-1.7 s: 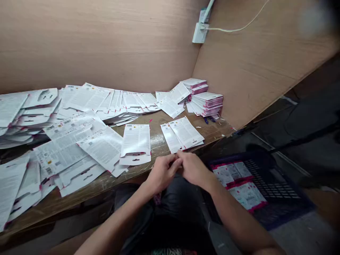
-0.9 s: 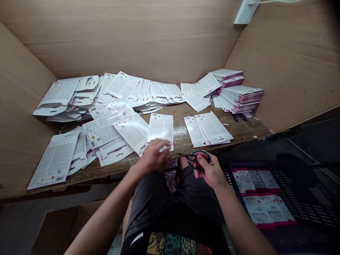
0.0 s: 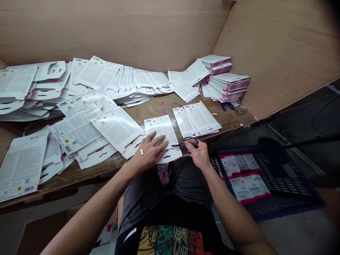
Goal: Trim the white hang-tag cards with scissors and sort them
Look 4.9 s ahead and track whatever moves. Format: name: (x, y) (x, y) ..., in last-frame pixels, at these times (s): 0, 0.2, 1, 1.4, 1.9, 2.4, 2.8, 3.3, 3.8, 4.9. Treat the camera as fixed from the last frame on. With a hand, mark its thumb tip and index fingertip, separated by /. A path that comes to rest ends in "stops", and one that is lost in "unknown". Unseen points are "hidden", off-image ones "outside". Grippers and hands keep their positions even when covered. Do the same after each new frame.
dark blue-handled scissors: (187, 143) (187, 143) (183, 140) (175, 141) (174, 141) (172, 143) (172, 137) (224, 135) (190, 155) (170, 138)
white hang-tag card: (163, 138) (162, 138) (164, 137) (162, 139) (163, 138) (162, 139) (159, 134) (193, 118) stops
white hang-tag card: (118, 130) (118, 130) (118, 130) (118, 130) (118, 130) (118, 130) (118, 130) (118, 130) (118, 130) (144, 140)
left hand: (164, 152)/(169, 144) (164, 151)/(169, 144) (169, 147)/(169, 149) (154, 162)/(155, 164) (167, 145)/(165, 148) (164, 168)/(163, 159) (161, 151)/(164, 146) (189, 132)/(191, 123) (180, 163)/(178, 176) (155, 162)/(155, 147)
right hand: (185, 142)/(185, 143) (183, 144)/(183, 146) (180, 146)/(175, 143) (171, 161)/(171, 146) (170, 163)/(170, 147) (171, 163)/(170, 150) (169, 147)/(168, 143) (230, 138)/(220, 142) (186, 160)/(182, 155) (162, 141)/(163, 141)

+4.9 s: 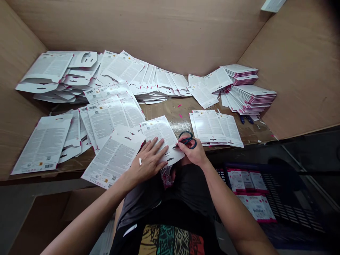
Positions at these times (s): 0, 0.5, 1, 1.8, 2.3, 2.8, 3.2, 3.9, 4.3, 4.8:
dark blue-handled scissors: (185, 141) (186, 141) (185, 142) (188, 137) (184, 153) (175, 144) (216, 141) (183, 147) (192, 142) (196, 150)
white hang-tag card: (162, 140) (162, 142) (163, 145) (162, 141) (161, 143) (159, 138) (183, 138) (204, 129) stops
white hang-tag card: (113, 157) (104, 165) (185, 93) stops
white hang-tag card: hidden hidden hidden hidden hidden hidden hidden (159, 138) (174, 142) (174, 140)
left hand: (165, 162)/(168, 148) (115, 172)/(126, 152) (152, 127)/(161, 122) (170, 149)/(172, 149) (172, 174)/(164, 159) (160, 159)/(166, 152) (162, 166)/(165, 151) (145, 158)/(140, 143) (168, 165)/(168, 159) (168, 163)/(169, 157)
right hand: (177, 143)/(178, 143) (177, 143)/(179, 143) (177, 143)/(179, 142) (182, 137)/(183, 136) (174, 160)/(177, 155) (174, 145)/(174, 145) (200, 142)/(207, 142) (174, 146)/(172, 146) (184, 142)/(183, 143) (189, 148)/(188, 149)

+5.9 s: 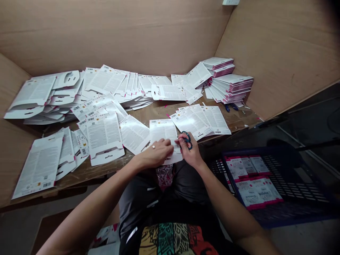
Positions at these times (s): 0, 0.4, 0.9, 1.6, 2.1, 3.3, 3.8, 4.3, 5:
dark blue-handled scissors: (186, 140) (181, 155) (173, 149) (195, 133) (171, 148) (173, 141) (173, 140) (166, 159) (185, 138)
white hang-tag card: (165, 140) (161, 143) (159, 137) (187, 119) stops
white hang-tag card: (135, 133) (135, 133) (135, 133) (147, 148) (147, 149) (149, 149) (149, 149) (149, 147) (163, 132)
left hand: (167, 158)/(169, 161) (167, 172)/(162, 160) (158, 159)/(165, 152) (159, 174)/(151, 152) (158, 176)/(153, 154) (157, 155)/(160, 155) (155, 156)/(159, 158) (156, 173)/(148, 165) (158, 154)/(168, 144)
right hand: (180, 139)/(179, 140) (173, 159)/(174, 155) (174, 149)/(172, 149) (187, 133)/(183, 132) (163, 150)/(163, 150) (166, 141)/(166, 143) (166, 141)/(166, 143) (162, 166)/(163, 162) (178, 140)/(179, 140)

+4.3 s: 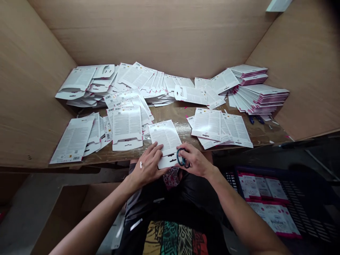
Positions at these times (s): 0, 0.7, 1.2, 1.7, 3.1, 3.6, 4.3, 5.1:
dark blue-handled scissors: (182, 157) (206, 141) (247, 119) (246, 130) (185, 146) (191, 136) (191, 137) (193, 144)
white hang-tag card: (192, 95) (192, 95) (192, 95) (189, 96) (167, 144) (166, 143) (165, 143) (171, 140)
white hang-tag card: (166, 143) (183, 131) (221, 120) (226, 119) (226, 122) stops
left hand: (169, 169)/(163, 159) (174, 151)/(186, 144) (220, 146)/(217, 129) (183, 107)/(184, 109) (179, 129)/(177, 131) (173, 147)/(173, 150) (177, 169)/(171, 158) (168, 160)/(178, 153)
right hand: (177, 164)/(178, 159) (197, 141)/(199, 141) (242, 117)/(244, 121) (240, 126)/(238, 126) (180, 145)/(181, 146) (188, 134)/(187, 137) (189, 136)/(185, 139) (186, 145)/(186, 145)

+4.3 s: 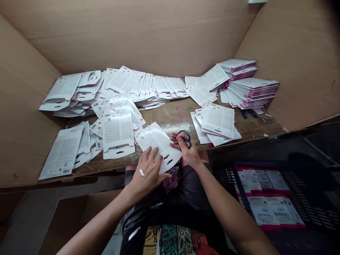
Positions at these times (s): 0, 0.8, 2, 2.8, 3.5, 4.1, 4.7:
dark blue-handled scissors: (182, 140) (185, 146) (184, 147) (190, 147) (186, 141) (181, 153) (185, 147)
white hang-tag card: (158, 147) (163, 143) (180, 113) stops
white hang-tag card: (118, 133) (118, 133) (163, 143) (167, 144) (167, 143) (165, 144) (164, 141)
left hand: (170, 173)/(164, 162) (161, 165)/(171, 157) (155, 152)/(152, 146) (162, 152)/(166, 147) (171, 151)/(172, 154) (168, 172)/(164, 161) (160, 163)/(170, 155)
right hand: (180, 138)/(177, 141) (178, 148)/(178, 147) (178, 146)/(177, 147) (182, 146)/(179, 147) (181, 141)/(179, 141) (173, 162)/(175, 156) (178, 149)/(180, 149)

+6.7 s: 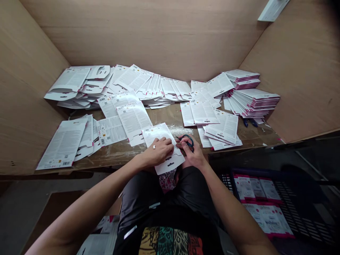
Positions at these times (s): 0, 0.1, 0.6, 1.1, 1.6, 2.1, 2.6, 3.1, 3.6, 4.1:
dark blue-handled scissors: (186, 143) (187, 143) (190, 142) (185, 154) (191, 144) (190, 150) (190, 139) (226, 115) (179, 148) (179, 139)
white hang-tag card: (163, 147) (162, 154) (156, 194) (148, 208) (169, 147) (170, 139) (169, 133) (195, 113) stops
white hang-tag card: (135, 123) (135, 123) (135, 123) (135, 123) (135, 123) (135, 123) (135, 123) (142, 150) (154, 146) (155, 146)
left hand: (171, 153)/(170, 157) (172, 183)/(170, 185) (167, 190)/(167, 177) (135, 203)/(148, 192) (173, 149)/(170, 144) (175, 161)/(171, 149) (172, 152)/(174, 140) (142, 153)/(146, 146) (155, 153)/(156, 143) (160, 152)/(165, 149)
right hand: (182, 143)/(181, 146) (182, 143)/(181, 146) (186, 142)/(184, 145) (178, 155)/(176, 157) (189, 144)/(189, 146) (183, 156)/(184, 153) (183, 143)/(187, 143) (218, 116)/(221, 117) (175, 147)/(175, 148) (175, 139)/(175, 140)

